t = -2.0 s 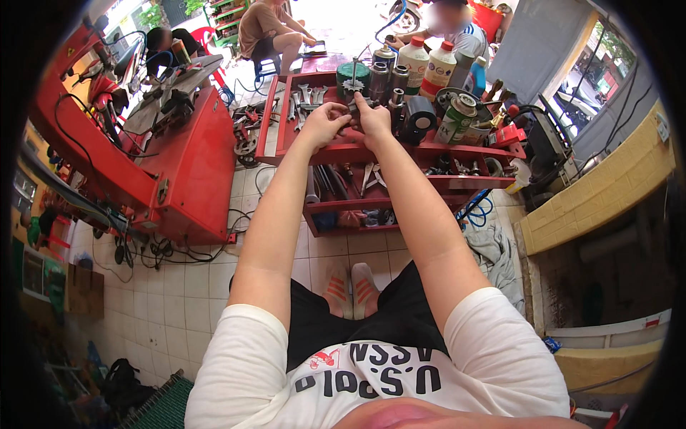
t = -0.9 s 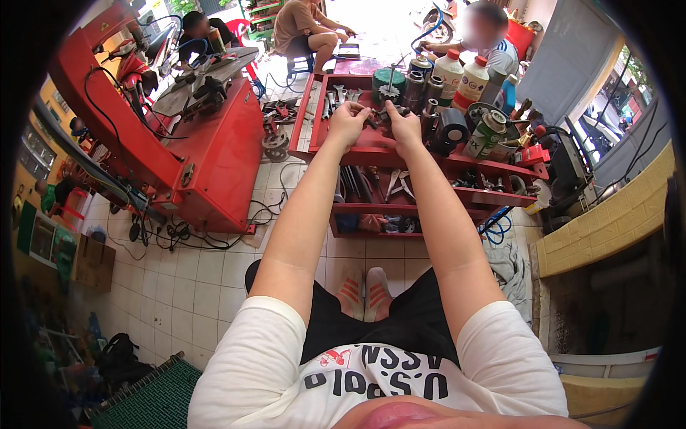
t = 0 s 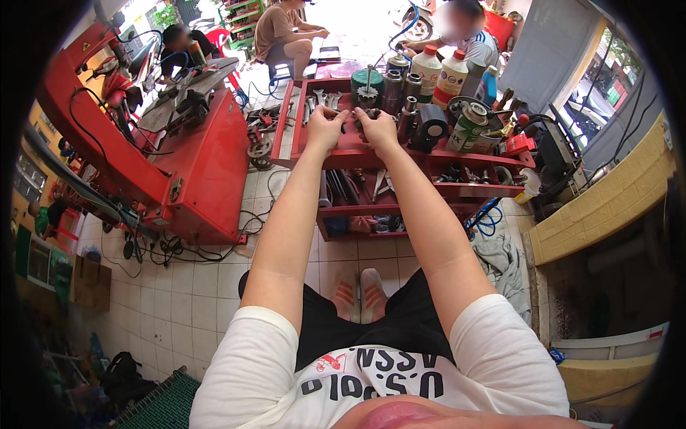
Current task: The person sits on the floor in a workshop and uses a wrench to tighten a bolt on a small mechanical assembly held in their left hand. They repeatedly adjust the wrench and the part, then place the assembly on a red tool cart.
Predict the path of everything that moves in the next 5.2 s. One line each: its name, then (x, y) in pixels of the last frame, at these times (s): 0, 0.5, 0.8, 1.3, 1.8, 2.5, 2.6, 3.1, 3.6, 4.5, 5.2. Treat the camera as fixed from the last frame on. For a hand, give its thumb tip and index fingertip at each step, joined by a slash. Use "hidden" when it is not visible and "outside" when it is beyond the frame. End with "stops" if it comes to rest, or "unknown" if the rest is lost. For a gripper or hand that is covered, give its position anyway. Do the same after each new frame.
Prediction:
small dark metal assembly with bolt: (360, 118) (362, 116) (358, 117) (354, 119) (355, 118) (352, 120) (354, 119) (341, 127) (340, 124) (347, 119) (349, 117)
left hand: (348, 112)/(338, 115) (348, 113)/(336, 117) (347, 111)/(337, 115) (347, 114)/(337, 120) (348, 115)/(336, 124) (323, 113)/(317, 109) (320, 115)/(316, 108) (319, 119)/(313, 105) (331, 117)/(329, 106) (334, 107)/(331, 104) (331, 105)/(334, 106)
right hand: (356, 110)/(360, 122) (353, 114)/(365, 122) (350, 120)/(364, 122) (350, 125)/(361, 126) (350, 127)/(360, 128) (347, 127)/(358, 125) (350, 126)/(358, 122) (339, 134)/(344, 129) (340, 130)/(343, 125) (347, 123)/(352, 119) (347, 120)/(354, 113)

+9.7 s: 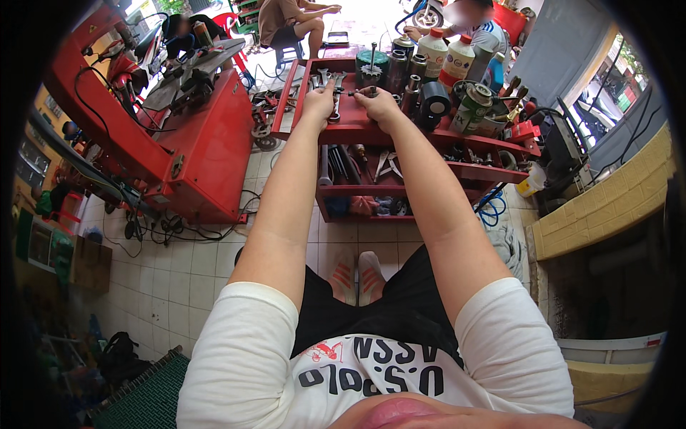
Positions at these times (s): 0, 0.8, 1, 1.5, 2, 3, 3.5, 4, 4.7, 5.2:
left hand: (333, 81)/(334, 95) (332, 80)/(334, 94) (334, 81)/(335, 94) (344, 84)/(342, 95) (345, 90)/(347, 86) (348, 91)/(341, 89) (342, 90)/(341, 91) (343, 92)/(345, 92) (342, 92)/(345, 93) (344, 92)/(346, 98)

